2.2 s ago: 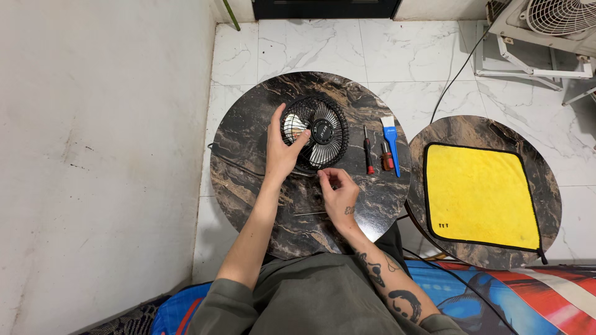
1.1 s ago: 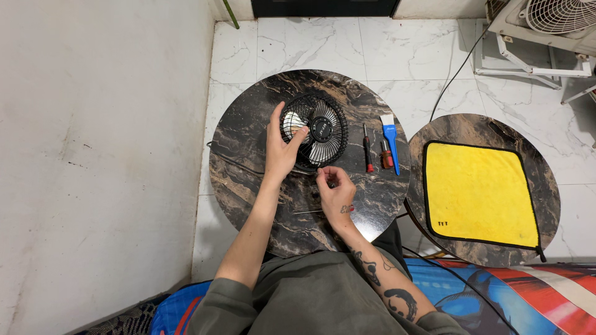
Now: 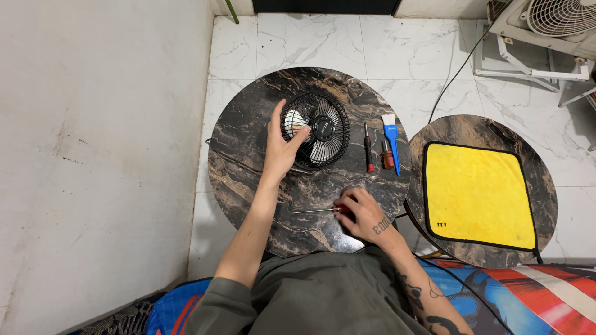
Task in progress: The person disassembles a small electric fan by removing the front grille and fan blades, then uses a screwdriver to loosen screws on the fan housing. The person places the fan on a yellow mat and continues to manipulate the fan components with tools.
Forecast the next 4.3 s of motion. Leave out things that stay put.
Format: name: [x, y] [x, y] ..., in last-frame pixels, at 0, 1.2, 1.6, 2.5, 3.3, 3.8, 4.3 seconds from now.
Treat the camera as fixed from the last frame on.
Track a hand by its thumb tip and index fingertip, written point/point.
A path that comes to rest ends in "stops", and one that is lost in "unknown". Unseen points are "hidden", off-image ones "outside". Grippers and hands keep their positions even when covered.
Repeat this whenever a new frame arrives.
long red-handled screwdriver: [330, 209] [359, 178] [360, 178] [346, 170] [343, 172] [362, 175] [330, 207]
right hand: [337, 216]/[337, 203] [366, 183]/[366, 174] [366, 182]/[367, 174] [354, 161]/[367, 176] [350, 169]/[350, 152] [383, 181]/[379, 168] [350, 207]/[345, 200]

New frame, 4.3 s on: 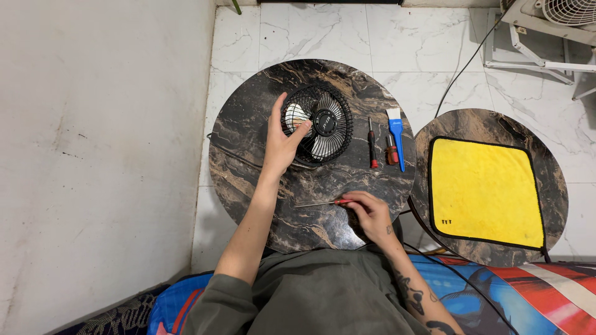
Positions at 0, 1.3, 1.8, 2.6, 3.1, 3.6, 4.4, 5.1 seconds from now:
long red-handled screwdriver: [331, 203] [319, 199] stops
right hand: [351, 203]/[346, 196] [320, 167]/[327, 166] [323, 166]/[327, 163] [322, 164]/[326, 166] stops

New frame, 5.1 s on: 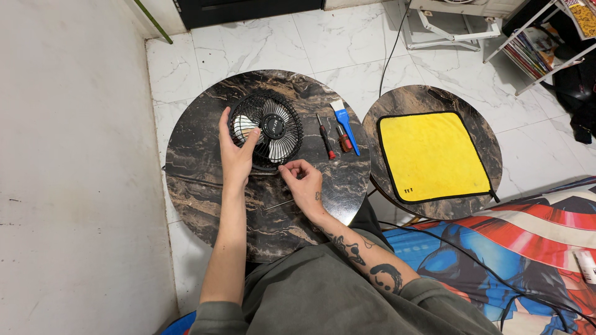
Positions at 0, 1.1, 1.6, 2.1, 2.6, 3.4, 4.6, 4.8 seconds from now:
small black screw: hidden hidden hidden hidden [421, 184] [416, 181] [399, 174] [399, 174]
left hand: [257, 129]/[230, 108] [259, 129]/[231, 107] [256, 129]/[227, 107] [258, 129]/[230, 105] [254, 130]/[226, 104] [257, 129]/[228, 105] [251, 119]/[246, 86] [253, 119]/[255, 85]
right hand: [281, 168]/[285, 170] [283, 167]/[287, 166] [284, 166]/[285, 164] [327, 168]/[327, 165] [424, 187]/[424, 185] [420, 182]/[420, 178] [300, 138]/[310, 117] [302, 130]/[307, 116]

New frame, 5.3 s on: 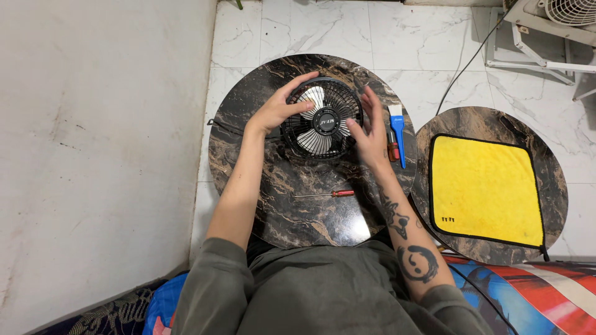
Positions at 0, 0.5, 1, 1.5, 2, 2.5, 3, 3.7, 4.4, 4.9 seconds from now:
round black front grille: [325, 120] [325, 120] [326, 121] [331, 131] [353, 156] [446, 200] [483, 218] [488, 194] [470, 174] [468, 174]
left hand: [314, 108]/[317, 75] [304, 121]/[286, 94] [304, 123]/[288, 96] [279, 131]/[280, 99] [311, 152]/[313, 123] [419, 181]/[427, 160] [463, 195]/[474, 178] [479, 178]/[475, 160] [459, 158]/[453, 142] [458, 158]/[453, 142]
right hand: [345, 120]/[368, 87] [340, 124]/[358, 93] [347, 118]/[362, 86] [377, 133]/[380, 103] [399, 160]/[402, 133] [486, 222]/[495, 202] [519, 242]/[531, 227] [518, 210]/[531, 204] [498, 185]/[509, 181] [497, 187]/[508, 182]

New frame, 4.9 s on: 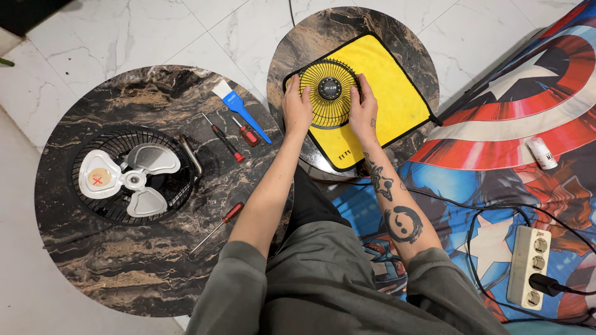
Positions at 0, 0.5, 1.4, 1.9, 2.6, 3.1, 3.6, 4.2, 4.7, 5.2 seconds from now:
small black fan body with silver blades: [134, 179] [134, 179] [134, 179] [134, 183] [135, 178] [138, 177] [111, 195] [115, 193] [116, 182] [120, 179]
left hand: [307, 85]/[294, 73] [264, 145]/[248, 118] [145, 266]/[116, 255] [69, 222]/[54, 202] [73, 210]/[62, 189] [81, 204]/[73, 184] [145, 244]/[37, 217] [158, 237]/[45, 217] [118, 226]/[59, 208] [92, 216]/[95, 192]
right hand: [354, 88]/[361, 75] [318, 108]/[317, 92] [206, 202]/[197, 179] [164, 143]/[152, 129] [163, 138]/[157, 136] [165, 135]/[180, 141] [165, 202]/[141, 124] [179, 214]/[136, 136] [168, 213]/[160, 148] [188, 216]/[165, 182]

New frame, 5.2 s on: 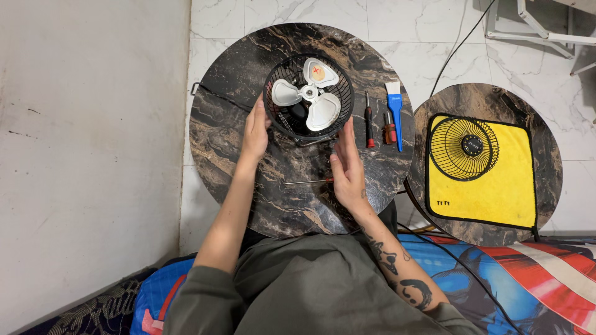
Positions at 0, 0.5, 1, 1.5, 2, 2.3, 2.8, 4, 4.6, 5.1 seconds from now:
long red-handled screwdriver: [319, 181] [319, 181] [319, 181] [319, 181] [319, 181] [319, 181] [319, 181] [326, 184] [401, 144] [385, 130]
stubby red-handled screwdriver: [389, 131] [389, 131] [389, 131] [389, 131] [387, 129] [389, 131] [318, 192] [310, 205] stops
left hand: [259, 104]/[265, 91] [301, 137]/[251, 109] [289, 130]/[270, 92] [288, 130]/[271, 93] [286, 129]/[270, 93] [287, 128]/[272, 92] [274, 156]/[260, 131] [302, 186]/[299, 182] [295, 163]/[294, 155] [295, 165]/[294, 157]
right hand: [333, 156]/[349, 121] [353, 100]/[357, 76] [349, 109]/[354, 87] [361, 109]/[362, 92] [381, 134]/[393, 134] [384, 133]/[393, 133] [319, 197]/[324, 190] [337, 191]/[336, 182] [392, 154]/[397, 152] [377, 143]/[385, 142]

